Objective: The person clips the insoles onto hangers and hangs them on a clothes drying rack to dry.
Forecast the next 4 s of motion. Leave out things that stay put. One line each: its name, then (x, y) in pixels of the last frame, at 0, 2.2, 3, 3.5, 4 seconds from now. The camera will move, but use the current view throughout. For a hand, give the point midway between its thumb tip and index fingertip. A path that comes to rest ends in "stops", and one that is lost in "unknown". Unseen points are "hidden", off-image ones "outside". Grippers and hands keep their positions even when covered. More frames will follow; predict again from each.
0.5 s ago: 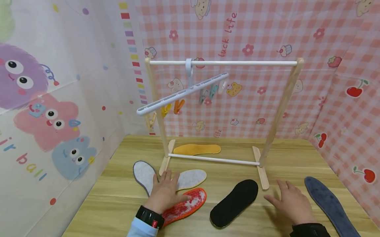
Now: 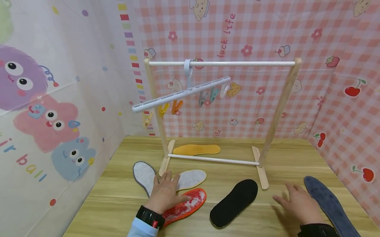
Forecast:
left hand: (184, 184) (185, 193) stops
right hand: (274, 187) (310, 197) unknown

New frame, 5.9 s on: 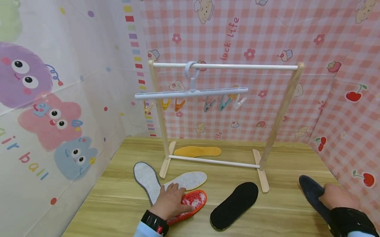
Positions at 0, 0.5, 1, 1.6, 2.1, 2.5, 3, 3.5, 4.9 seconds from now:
dark blue-gray insole: hidden (316, 198) (310, 194) (306, 191) (301, 190) (298, 188) (291, 185) (282, 183) (258, 183)
left hand: (189, 197) (189, 197) (189, 197) (190, 196) (190, 195) (191, 194) (190, 194) (190, 193) (182, 178)

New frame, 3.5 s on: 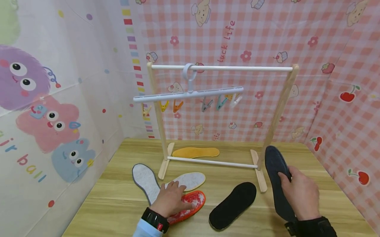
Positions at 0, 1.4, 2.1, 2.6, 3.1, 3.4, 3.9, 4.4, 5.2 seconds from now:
dark blue-gray insole: (280, 182) (256, 183) (254, 181) (252, 178) (249, 176) stops
left hand: (189, 194) (181, 179) (171, 163) (166, 157) (162, 153) (158, 144) (148, 127) (147, 116) (151, 114)
right hand: (278, 170) (257, 173) (255, 172) (255, 169) (252, 166) stops

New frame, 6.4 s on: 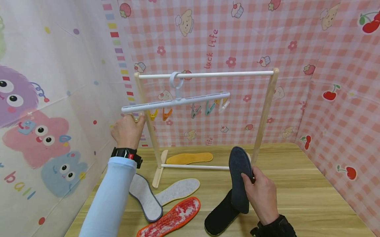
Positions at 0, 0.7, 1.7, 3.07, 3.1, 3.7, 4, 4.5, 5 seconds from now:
dark blue-gray insole: (239, 180) (238, 180) (226, 175) (195, 166) (194, 166) (188, 156) (185, 154) (183, 154) (179, 154)
pale blue hanger with colored clips: (178, 101) (186, 102) (205, 102) (217, 102) (217, 102) (218, 102) (219, 102) (219, 102) (214, 102)
left hand: (142, 121) (149, 122) (165, 121) (172, 123) (172, 123) (174, 123) (175, 124) (175, 124) (171, 124)
right hand: (241, 171) (240, 172) (226, 166) (194, 160) (194, 160) (188, 155) (186, 153) (183, 153) (179, 153)

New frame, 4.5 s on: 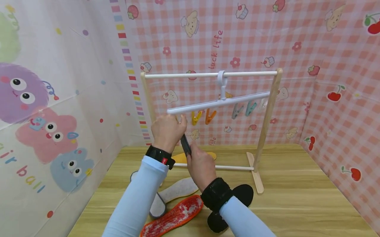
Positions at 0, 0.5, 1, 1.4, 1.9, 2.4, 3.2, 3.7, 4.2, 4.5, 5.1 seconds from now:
dark blue-gray insole: (188, 152) (183, 152) (183, 152) (175, 157) (169, 156) (177, 152) stops
pale blue hanger with colored clips: (223, 101) (218, 102) (216, 102) (215, 100) (214, 100) (217, 99) stops
left hand: (179, 123) (176, 123) (176, 124) (176, 124) (175, 127) (172, 129) (171, 147) (172, 162) (177, 169) (181, 172) (188, 178)
right hand: (188, 151) (183, 151) (183, 154) (186, 154) (194, 157) (203, 163) (217, 171) (227, 175) (237, 179) (239, 182) (244, 191)

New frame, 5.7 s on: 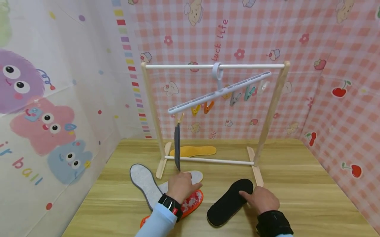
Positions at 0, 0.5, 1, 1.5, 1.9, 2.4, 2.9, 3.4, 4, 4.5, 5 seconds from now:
right hand: (244, 193) (239, 195) (236, 193) (234, 192) (232, 191) (232, 191) (232, 191) (232, 192) (232, 190) (231, 187) (232, 184)

